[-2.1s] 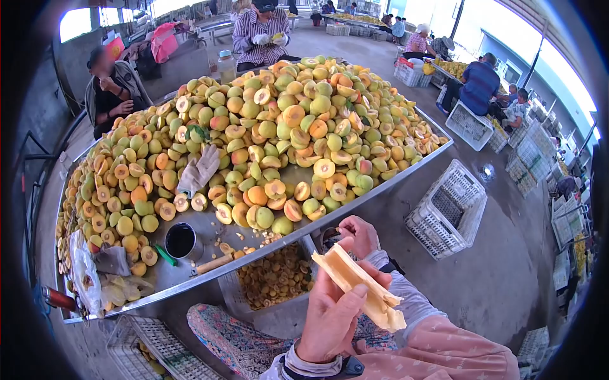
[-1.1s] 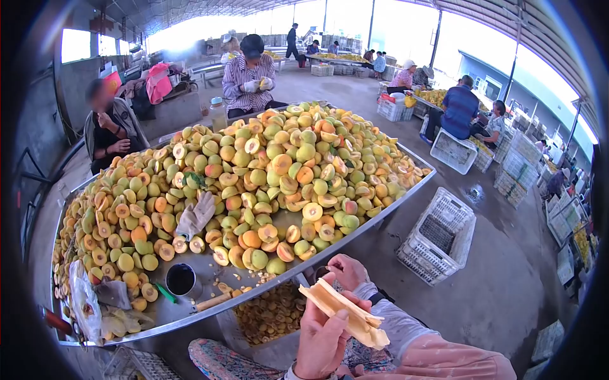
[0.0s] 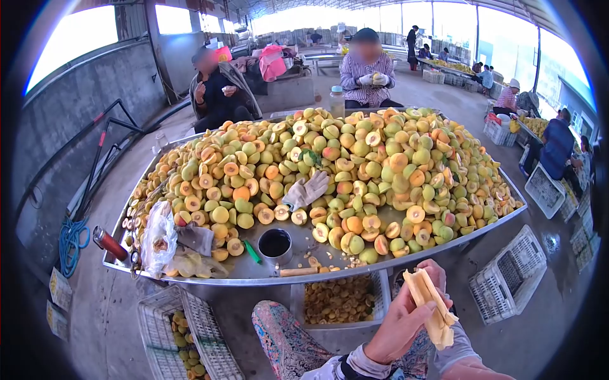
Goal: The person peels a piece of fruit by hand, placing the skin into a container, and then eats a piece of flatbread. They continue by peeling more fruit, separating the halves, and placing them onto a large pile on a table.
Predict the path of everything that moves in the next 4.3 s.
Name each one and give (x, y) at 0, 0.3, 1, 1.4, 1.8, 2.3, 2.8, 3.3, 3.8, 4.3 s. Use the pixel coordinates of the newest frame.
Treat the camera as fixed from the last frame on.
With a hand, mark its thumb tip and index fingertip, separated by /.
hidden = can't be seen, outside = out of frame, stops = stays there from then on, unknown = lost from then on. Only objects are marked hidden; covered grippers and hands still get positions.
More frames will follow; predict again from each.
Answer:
folded pale flatbread: (430, 307) (433, 307) (430, 307) (424, 306) (418, 305) (414, 305) (413, 307) (413, 306) (400, 307) (395, 299)
left hand: (433, 303)/(434, 278) (435, 303)/(435, 277) (433, 304)/(433, 279) (427, 304)/(428, 279) (421, 303)/(420, 275) (416, 302)/(416, 276) (415, 304)/(420, 283) (415, 303)/(419, 284) (411, 301)/(416, 285) (394, 288)/(405, 278)

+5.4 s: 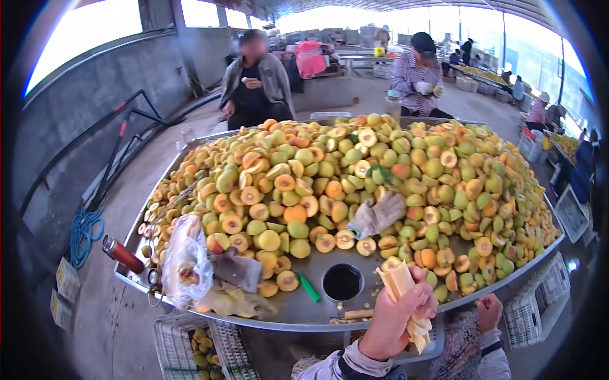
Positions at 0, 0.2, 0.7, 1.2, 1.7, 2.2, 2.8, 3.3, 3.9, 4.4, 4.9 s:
folded pale flatbread: (404, 299) (378, 299) (369, 305) (368, 307) (373, 311) (374, 312) (382, 316) hidden hidden (464, 303) (460, 314)
left hand: (425, 287)/(422, 275) (396, 284)/(393, 273) (382, 283)/(387, 282) (382, 287)/(383, 285) (386, 291)/(387, 290) (386, 291)/(388, 290) (394, 299)/(398, 295) (410, 298)/(416, 303) (446, 299)/(462, 288) (452, 306)/(468, 295) (459, 307)/(467, 287)

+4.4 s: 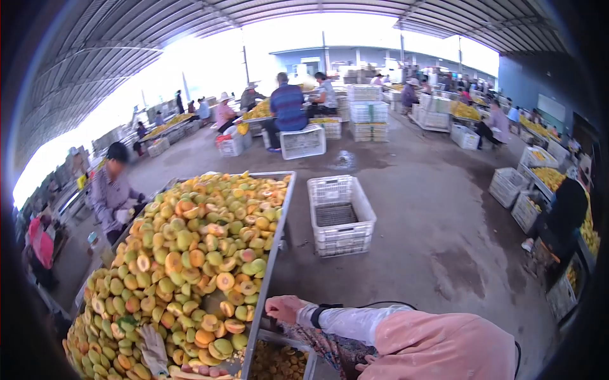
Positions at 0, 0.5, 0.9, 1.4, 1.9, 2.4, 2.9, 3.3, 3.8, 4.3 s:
folded pale flatbread: (195, 375) outside outside outside (183, 377) (187, 373) outside hidden hidden hidden
left hand: outside/(193, 368) outside/(180, 370) outside/(183, 374) outside/(182, 372) outside/(199, 371) (187, 376)/(202, 369) outside outside unknown

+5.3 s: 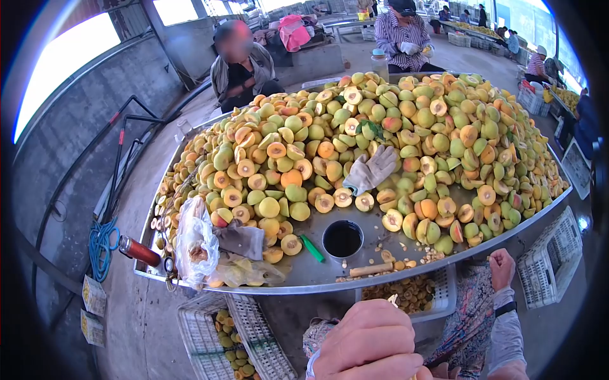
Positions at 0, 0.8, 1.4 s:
folded pale flatbread: (393, 301) (355, 318) (343, 306)
left hand: (439, 379)/(416, 361) (436, 369)/(403, 375) (412, 379)/(406, 371)

